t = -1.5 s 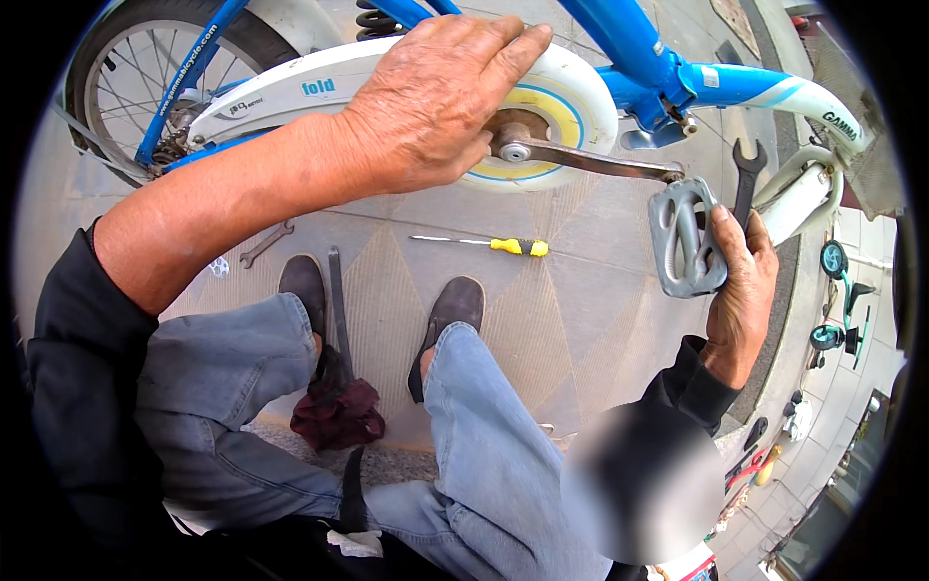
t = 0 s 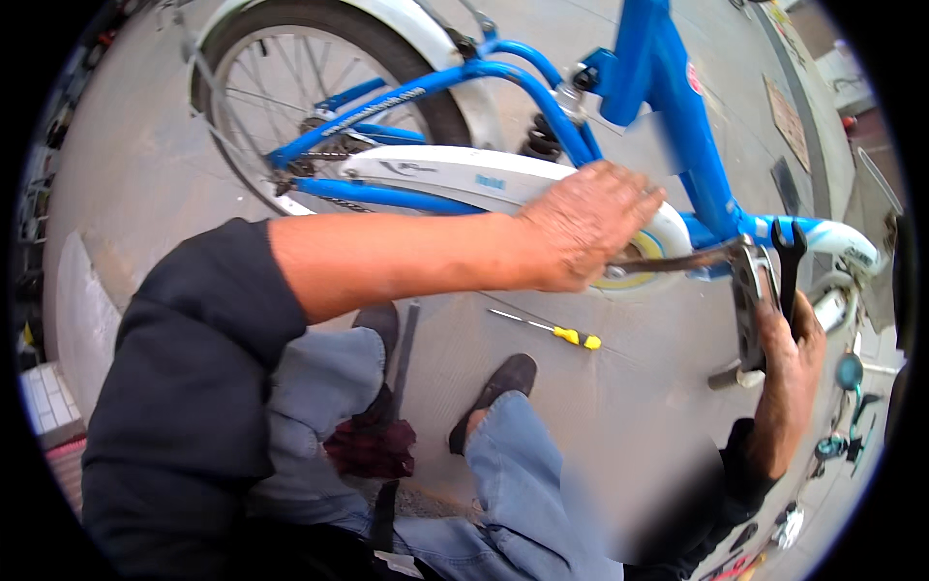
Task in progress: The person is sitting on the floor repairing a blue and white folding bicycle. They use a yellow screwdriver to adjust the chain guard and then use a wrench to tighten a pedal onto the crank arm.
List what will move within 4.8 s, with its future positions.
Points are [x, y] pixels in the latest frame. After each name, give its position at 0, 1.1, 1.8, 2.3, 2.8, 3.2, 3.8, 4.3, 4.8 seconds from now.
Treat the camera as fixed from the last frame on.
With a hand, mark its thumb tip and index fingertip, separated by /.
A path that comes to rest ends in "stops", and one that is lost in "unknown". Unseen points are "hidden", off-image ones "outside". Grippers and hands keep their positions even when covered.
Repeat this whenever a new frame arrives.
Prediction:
grey bicycle pedal: [752, 305] [465, 275] [472, 324] [463, 322] [472, 326] [473, 322] [474, 322] [486, 319] [486, 320]
dark open-end wrench: [788, 273] [585, 298] [521, 315] [509, 312] [516, 302] [518, 289] stops
rusty crank arm: [676, 263] [551, 241] [548, 273] stops
left hand: [613, 235]/[657, 193] [525, 245]/[476, 183] [491, 315]/[472, 299] [490, 310]/[480, 316] [481, 323]/[478, 324] [482, 305]/[481, 325] [469, 317]/[446, 286] [459, 351]/[455, 329] [458, 355]/[449, 334]
right hand: [764, 306]/[760, 296] [576, 324]/[567, 339] [531, 336]/[532, 333] [519, 331]/[522, 321] [531, 320]/[533, 309] [531, 301]/[536, 294] [530, 301]/[537, 299] stops

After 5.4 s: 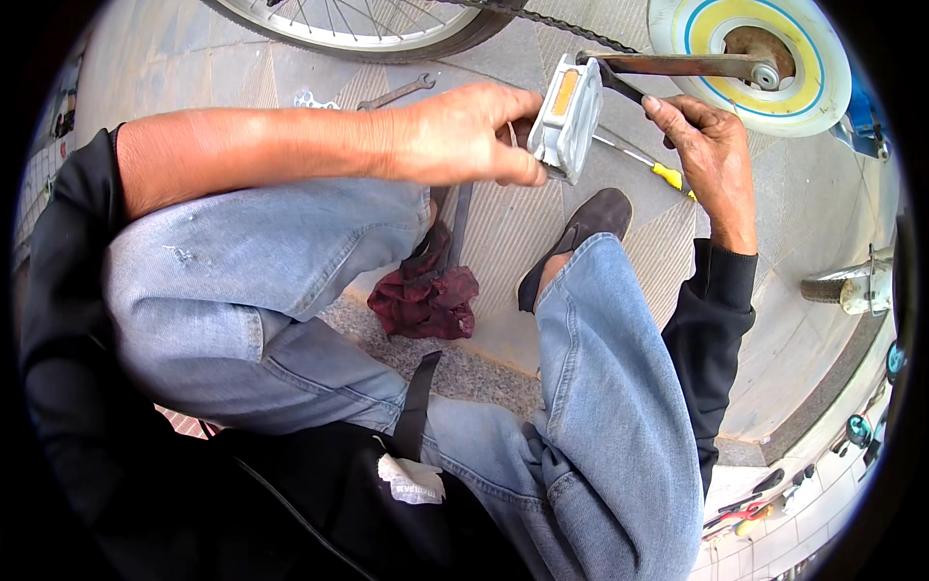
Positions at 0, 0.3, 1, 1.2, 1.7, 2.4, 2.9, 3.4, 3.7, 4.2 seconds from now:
left hand: [553, 178]/[559, 137] [579, 154]/[550, 164] [583, 104]/[568, 136] [584, 110]/[568, 138] [604, 113]/[598, 122] [602, 121]/[595, 129] stops
right hand: [647, 105]/[653, 113] [650, 106]/[657, 117] [644, 104]/[654, 110] [646, 105]/[654, 111] [648, 107]/[658, 116] [643, 112]/[661, 132] [648, 114]/[667, 133] [641, 110]/[665, 135] [646, 111]/[676, 142] [628, 103]/[666, 128]

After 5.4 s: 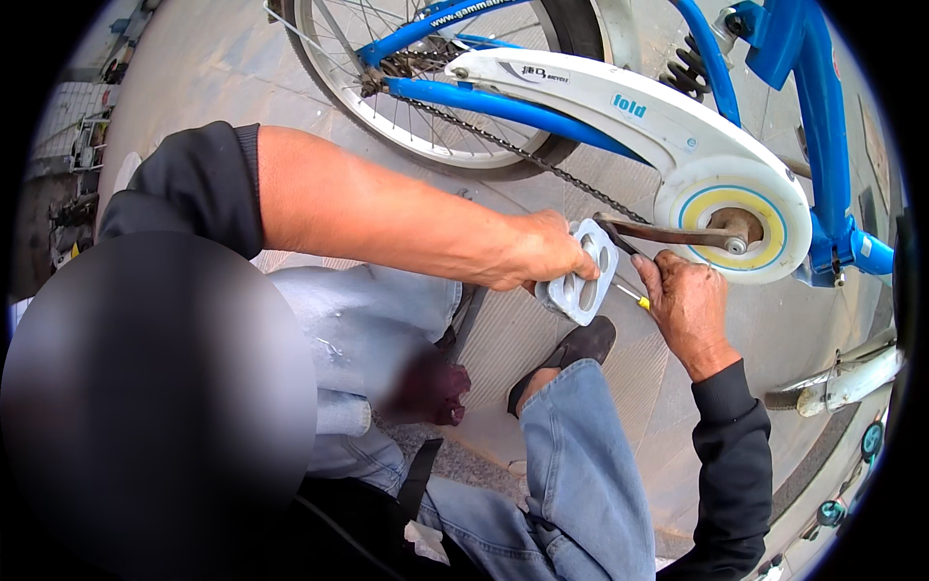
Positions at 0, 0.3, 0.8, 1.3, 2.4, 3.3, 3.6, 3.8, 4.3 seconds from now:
dark open-end wrench: [627, 247] [626, 238] [634, 235] [626, 238] [621, 233] [616, 258] [627, 266] [637, 274] [629, 260]
left hand: [599, 274]/[587, 275] [595, 257]/[586, 263] [600, 253]/[592, 257] [591, 261]/[587, 265] [597, 253]/[594, 258] [594, 279]/[576, 271] [603, 282]/[583, 271] [603, 284]/[585, 277] [603, 286]/[589, 283]
right hand: [639, 262]/[663, 281] [632, 251]/[647, 275] [634, 245]/[646, 270] [639, 254]/[662, 280] [627, 247]/[641, 272] [623, 278]/[626, 291] [637, 289]/[644, 302] [649, 296]/[655, 313] [641, 281]/[654, 303]

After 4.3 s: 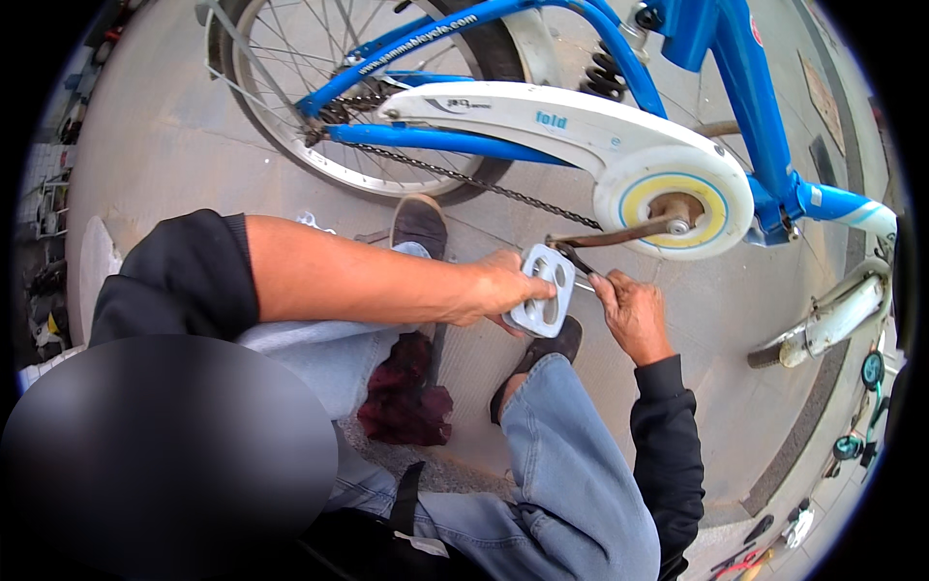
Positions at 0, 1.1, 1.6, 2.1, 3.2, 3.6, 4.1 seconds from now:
grey bicycle pedal: [543, 289] [536, 290] [528, 291] [524, 288] [540, 292] stops
rusty crank arm: [615, 235] [611, 235] [599, 232] [594, 225] [612, 237] stops
left hand: [557, 291]/[544, 291] [550, 288]/[545, 294] [539, 290]/[534, 293] [536, 284]/[530, 286] [551, 286]/[548, 287] stops
right hand: [594, 280]/[611, 297] [587, 272]/[610, 285] [580, 272]/[604, 282] [571, 270]/[590, 285] [586, 276]/[610, 284] [596, 271]/[617, 274] [595, 281]/[620, 286]

